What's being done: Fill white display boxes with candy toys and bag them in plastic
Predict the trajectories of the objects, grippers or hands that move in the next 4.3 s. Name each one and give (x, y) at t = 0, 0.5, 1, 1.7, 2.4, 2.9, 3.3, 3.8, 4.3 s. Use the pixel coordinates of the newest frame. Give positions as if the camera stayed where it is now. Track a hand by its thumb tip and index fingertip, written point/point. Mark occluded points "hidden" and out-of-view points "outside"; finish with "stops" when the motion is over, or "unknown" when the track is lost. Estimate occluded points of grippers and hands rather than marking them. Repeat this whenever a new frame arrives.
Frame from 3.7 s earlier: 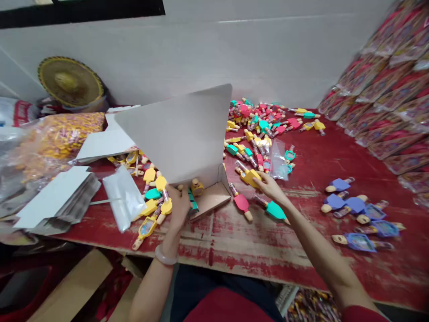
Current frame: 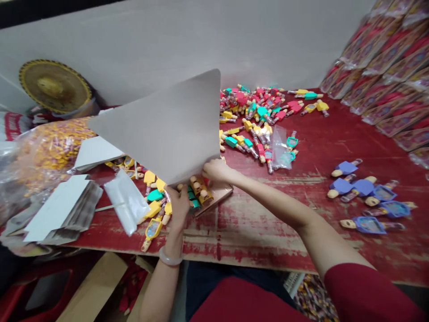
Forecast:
red candy toy: (269, 157) (269, 157) (269, 157) (262, 169) (212, 181) (210, 182) (210, 182) (210, 182) hidden
purple candy toy: (341, 186) (341, 186) (341, 186) (341, 186) (341, 186) (342, 183) (228, 199) (221, 194) (214, 189)
red candy toy: (261, 150) (261, 150) (261, 150) (261, 150) (261, 150) (261, 150) (261, 150) (261, 150) (251, 155)
right hand: (204, 171)/(206, 171) (200, 172)/(200, 173) (276, 161)/(277, 157) (255, 171)/(264, 162) (214, 189)/(215, 177) (332, 185)/(345, 185) (238, 206)/(235, 199) (213, 191)/(211, 172) (249, 160)/(250, 161)

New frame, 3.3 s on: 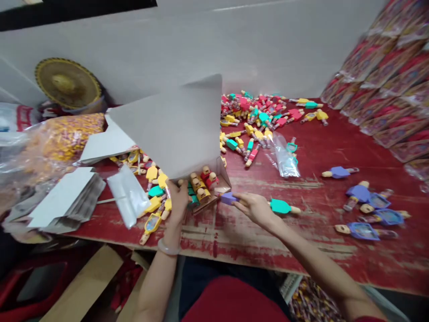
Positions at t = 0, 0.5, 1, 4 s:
purple candy toy: (228, 198) (221, 192) (215, 187) (215, 187)
right hand: (237, 204)/(234, 199) (213, 189)/(213, 171) (250, 162)/(251, 163) (237, 184)/(237, 171)

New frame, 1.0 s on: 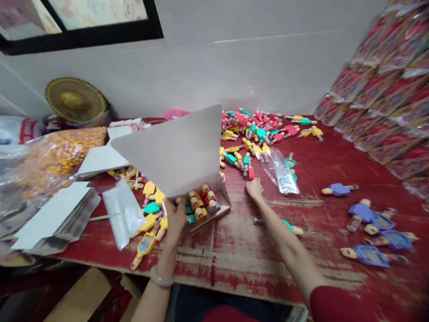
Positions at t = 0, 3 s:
right hand: (249, 178)/(250, 179) (237, 202)/(236, 188)

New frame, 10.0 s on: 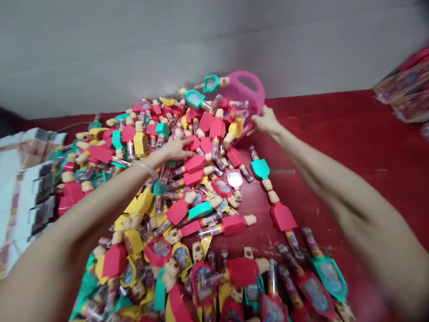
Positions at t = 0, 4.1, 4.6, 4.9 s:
pink plastic scoop: (241, 100) (260, 243) stops

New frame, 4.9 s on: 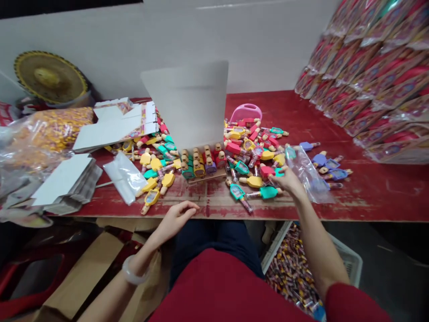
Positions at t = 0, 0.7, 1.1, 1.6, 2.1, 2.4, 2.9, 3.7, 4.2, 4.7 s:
white display box with printed lid: (196, 132) (195, 133) (200, 137) (196, 135) (207, 165) (207, 161) (207, 160) (205, 161) (203, 161) (205, 166)
red candy toy: (268, 172) (227, 162) (225, 170) (221, 160) hidden hidden hidden hidden hidden hidden
left hand: (196, 207)/(198, 209) (197, 163)/(196, 155) (184, 148)/(179, 146) (133, 118)/(157, 119) (191, 190)/(188, 189) (188, 179)/(185, 175) (190, 181)/(188, 178) (189, 181)/(191, 177) (188, 182)/(190, 176) (177, 197)/(179, 193)
right hand: (265, 173)/(274, 169) (228, 164)/(230, 164) (228, 171)/(223, 169) (227, 164)/(222, 155) (231, 179)/(230, 179) (229, 171)/(228, 173) (228, 171)/(227, 172) (231, 145)/(229, 143) (180, 143)/(183, 132) unknown

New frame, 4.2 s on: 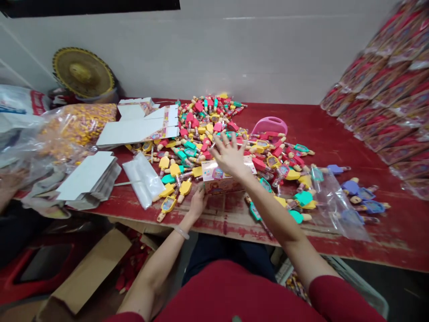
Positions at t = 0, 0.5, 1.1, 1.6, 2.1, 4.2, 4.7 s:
white display box with printed lid: (227, 175) (231, 182) (239, 195) (245, 197) (245, 197) (241, 198) hidden
clear plastic bag: (337, 204) (337, 204) (342, 197) (344, 212) (366, 206) (215, 229) hidden
left hand: (208, 194)/(210, 188) (201, 213)/(203, 209) (249, 219)/(247, 194) (285, 185)/(290, 173) (307, 185)/(312, 166) unknown

